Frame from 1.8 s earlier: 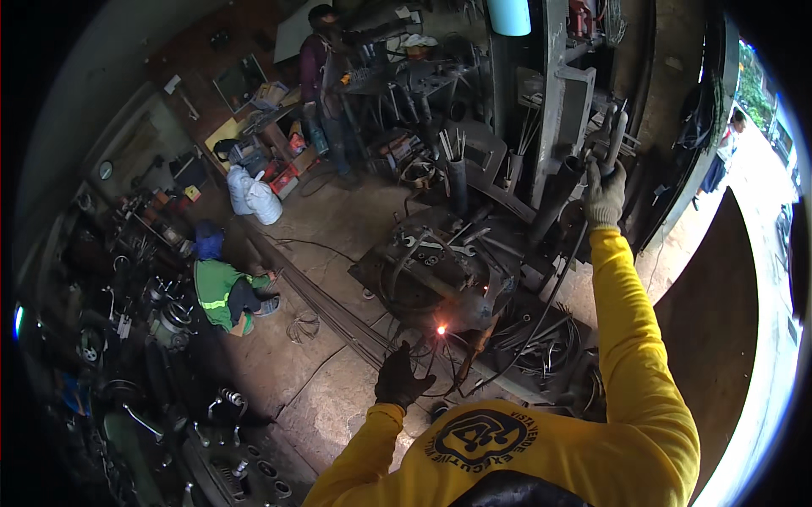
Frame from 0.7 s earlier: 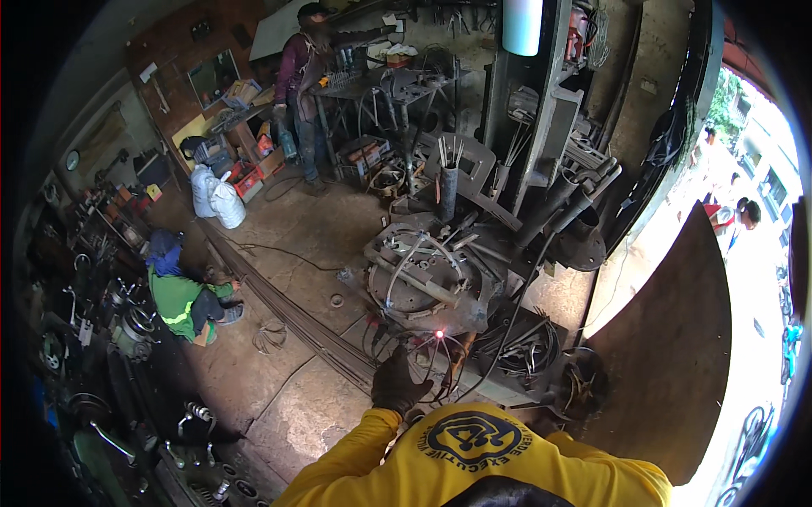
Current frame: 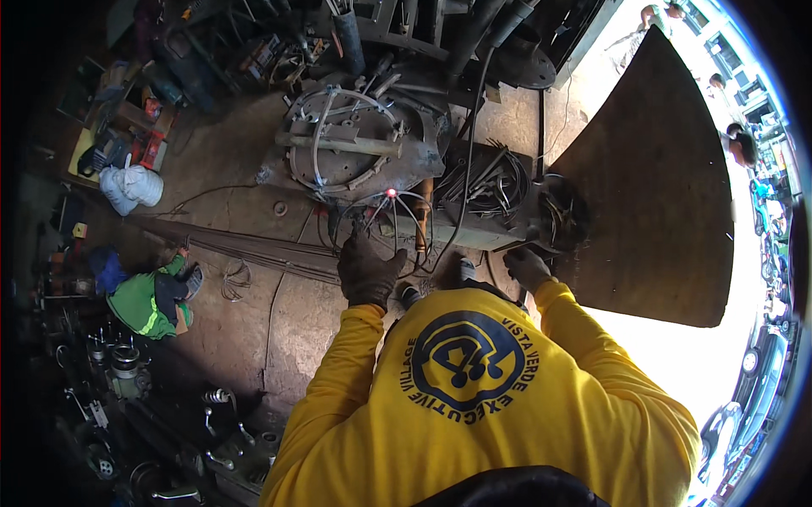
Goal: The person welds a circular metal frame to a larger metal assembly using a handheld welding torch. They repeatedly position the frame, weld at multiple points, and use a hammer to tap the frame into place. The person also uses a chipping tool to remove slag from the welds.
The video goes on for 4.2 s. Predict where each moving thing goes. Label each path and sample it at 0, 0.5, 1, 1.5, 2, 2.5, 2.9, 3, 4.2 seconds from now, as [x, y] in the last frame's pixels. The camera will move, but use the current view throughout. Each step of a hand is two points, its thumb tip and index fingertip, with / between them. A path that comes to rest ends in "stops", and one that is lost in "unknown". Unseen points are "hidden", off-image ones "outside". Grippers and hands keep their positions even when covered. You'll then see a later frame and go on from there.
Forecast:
metal chipping hammer: hidden hidden [413, 94] [412, 84] [484, 164] hidden hidden hidden [494, 222]
right hand: [503, 257]/[506, 255] [448, 148]/[448, 139] [421, 114]/[426, 110] [422, 92]/[426, 97] [485, 198]/[484, 196] [523, 262]/[528, 264] [525, 271]/[530, 272] [519, 270]/[526, 272] [495, 243]/[497, 251]

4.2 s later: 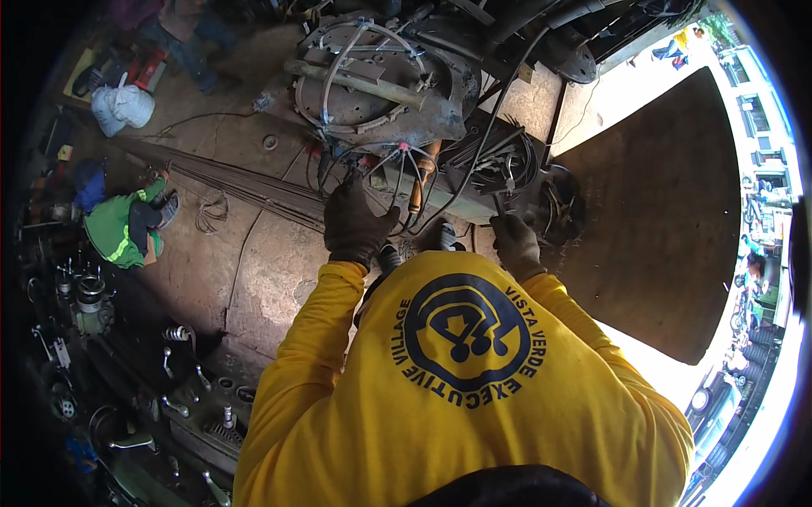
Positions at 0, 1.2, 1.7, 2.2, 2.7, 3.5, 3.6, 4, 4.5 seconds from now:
metal chipping hammer: [497, 199] [421, 178] [422, 158] [423, 163] [423, 155] [418, 160] stops
right hand: [494, 220]/[493, 228] [437, 199]/[438, 181] [440, 184]/[441, 177] [443, 186]/[443, 177] [444, 186]/[436, 174] [438, 195]/[438, 188] stops

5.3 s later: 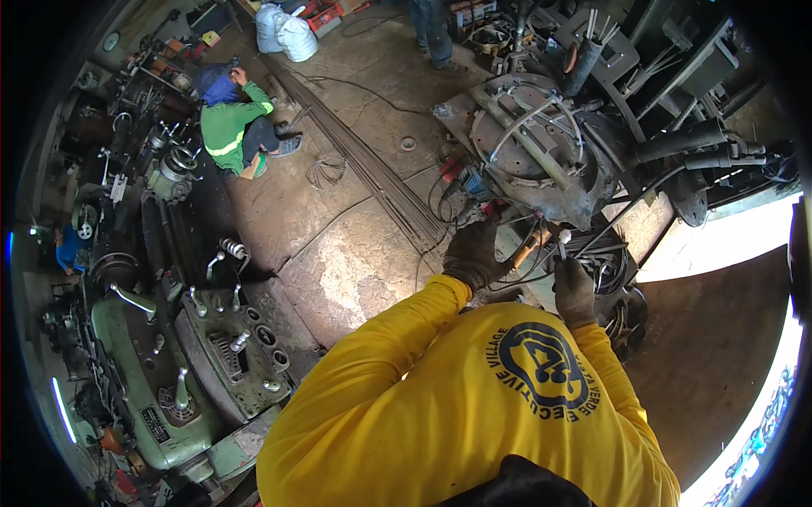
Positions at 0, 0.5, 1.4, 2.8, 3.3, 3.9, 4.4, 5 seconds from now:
small spoked circular metal frame: [525, 238] [521, 234] [520, 233] [520, 232] [518, 235] [496, 225] [506, 234] [482, 231]
metal chipping hammer: [560, 236] [567, 229] [544, 217] [544, 217] [538, 229] [529, 220] [541, 226] [524, 212]
left hand: [509, 263]/[490, 215] [505, 263]/[485, 211] [505, 265]/[486, 212] [504, 265]/[485, 212] [502, 264]/[484, 212] [484, 248]/[480, 202] [481, 245]/[487, 221] [462, 225]/[464, 191]
right hand: [556, 265]/[555, 263] [558, 261]/[559, 265] [552, 253]/[555, 250] [546, 253]/[550, 246] [546, 256]/[549, 252] [527, 261]/[531, 251] [518, 257]/[517, 237] [517, 245]/[526, 223]

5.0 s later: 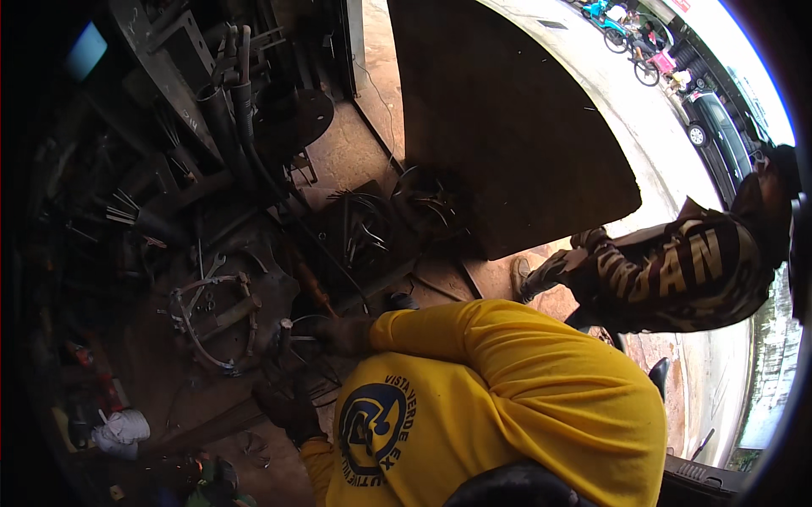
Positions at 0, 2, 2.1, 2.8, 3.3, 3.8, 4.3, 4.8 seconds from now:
small spoked circular metal frame: [304, 363] [324, 366] [323, 366] [318, 354] [313, 342] stops
metal chipping hammer: [284, 333] [302, 320] [303, 318] [305, 305] [314, 292] [297, 325] [296, 320] [308, 326]
left hand: [297, 380]/[265, 374] [316, 388]/[274, 380] [315, 392]/[273, 384] [309, 383]/[270, 375] [310, 373]/[272, 362] [312, 369]/[273, 358] stops
right hand: [314, 347]/[295, 331] [333, 328]/[338, 324] [336, 327]/[337, 323] [334, 319]/[334, 314] [340, 319]/[338, 318] [323, 343]/[317, 332] [320, 338]/[315, 328] [328, 336]/[324, 326]

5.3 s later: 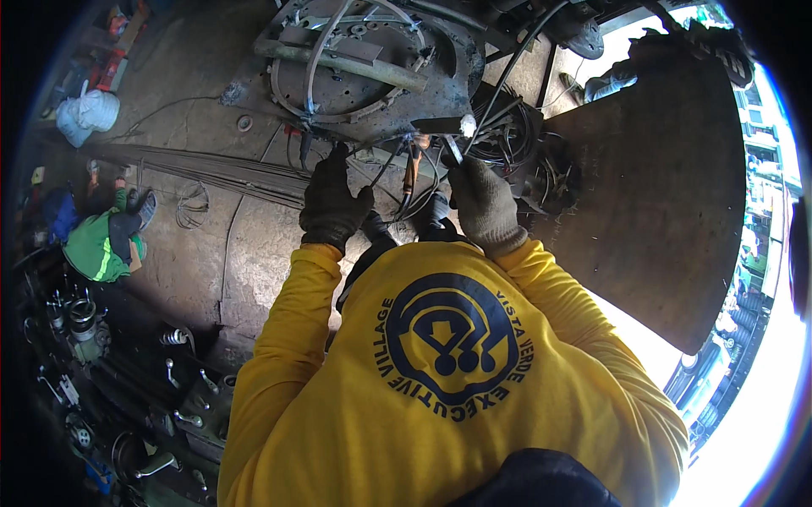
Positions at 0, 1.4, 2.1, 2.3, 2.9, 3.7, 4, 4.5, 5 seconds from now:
small spoked circular metal frame: [396, 171] [389, 172] [398, 166] [402, 165] [397, 164] [386, 177] [398, 162] [417, 161] [413, 164]
metal chipping hammer: [448, 127] [435, 125] [511, 140] [507, 139] [514, 98] [408, 13] hidden hidden hidden
left hand: [365, 188]/[342, 144] [364, 188]/[340, 142] [341, 187]/[293, 129] [342, 188]/[293, 127] [345, 190]/[290, 130] [335, 204]/[285, 149] [343, 188]/[285, 134] [363, 183]/[308, 126] [413, 210]/[343, 156]
right hand: [449, 177]/[448, 170] [449, 169]/[447, 175] [501, 172]/[489, 176] [493, 173]/[483, 176] [501, 133]/[494, 139] [429, 24]/[434, 18] [471, 126]/[477, 78] [433, 203]/[473, 131] [439, 212]/[476, 131]

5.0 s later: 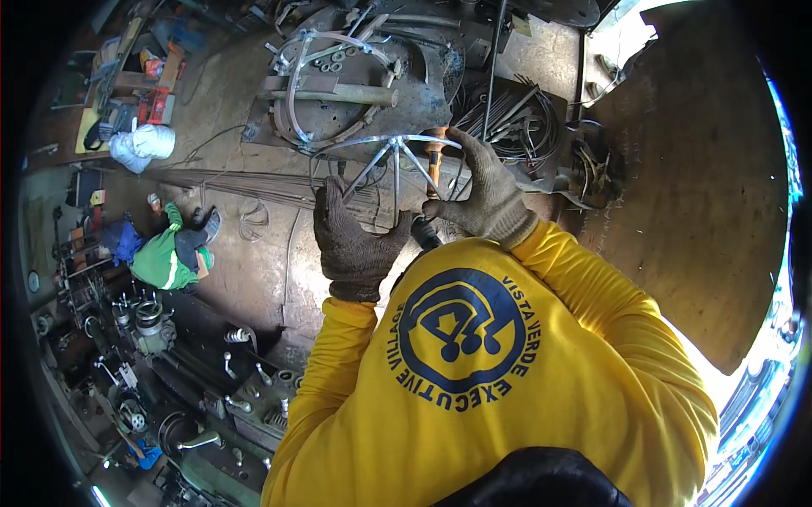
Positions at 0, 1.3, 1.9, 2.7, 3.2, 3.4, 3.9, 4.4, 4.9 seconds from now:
welding electrode holder: hidden hidden hidden [597, 215] [542, 196] [532, 189] [519, 189] stops
small spoked circular metal frame: [395, 172] [393, 164] [398, 152] [401, 164] [398, 163] [399, 164] [399, 167] [400, 167] hidden
left hand: [406, 215]/[329, 175] [402, 213]/[328, 174] [400, 198]/[338, 165] [404, 198]/[353, 165] [414, 202]/[357, 173] [415, 202]/[359, 173] [413, 205]/[360, 173] [415, 206]/[361, 174] [414, 199]/[363, 172]
right hand: [426, 214]/[453, 130] [509, 30]/[540, 12] outside [575, 199]/[574, 183] [519, 223]/[530, 201] [515, 217]/[524, 194] [506, 215]/[515, 190] stops

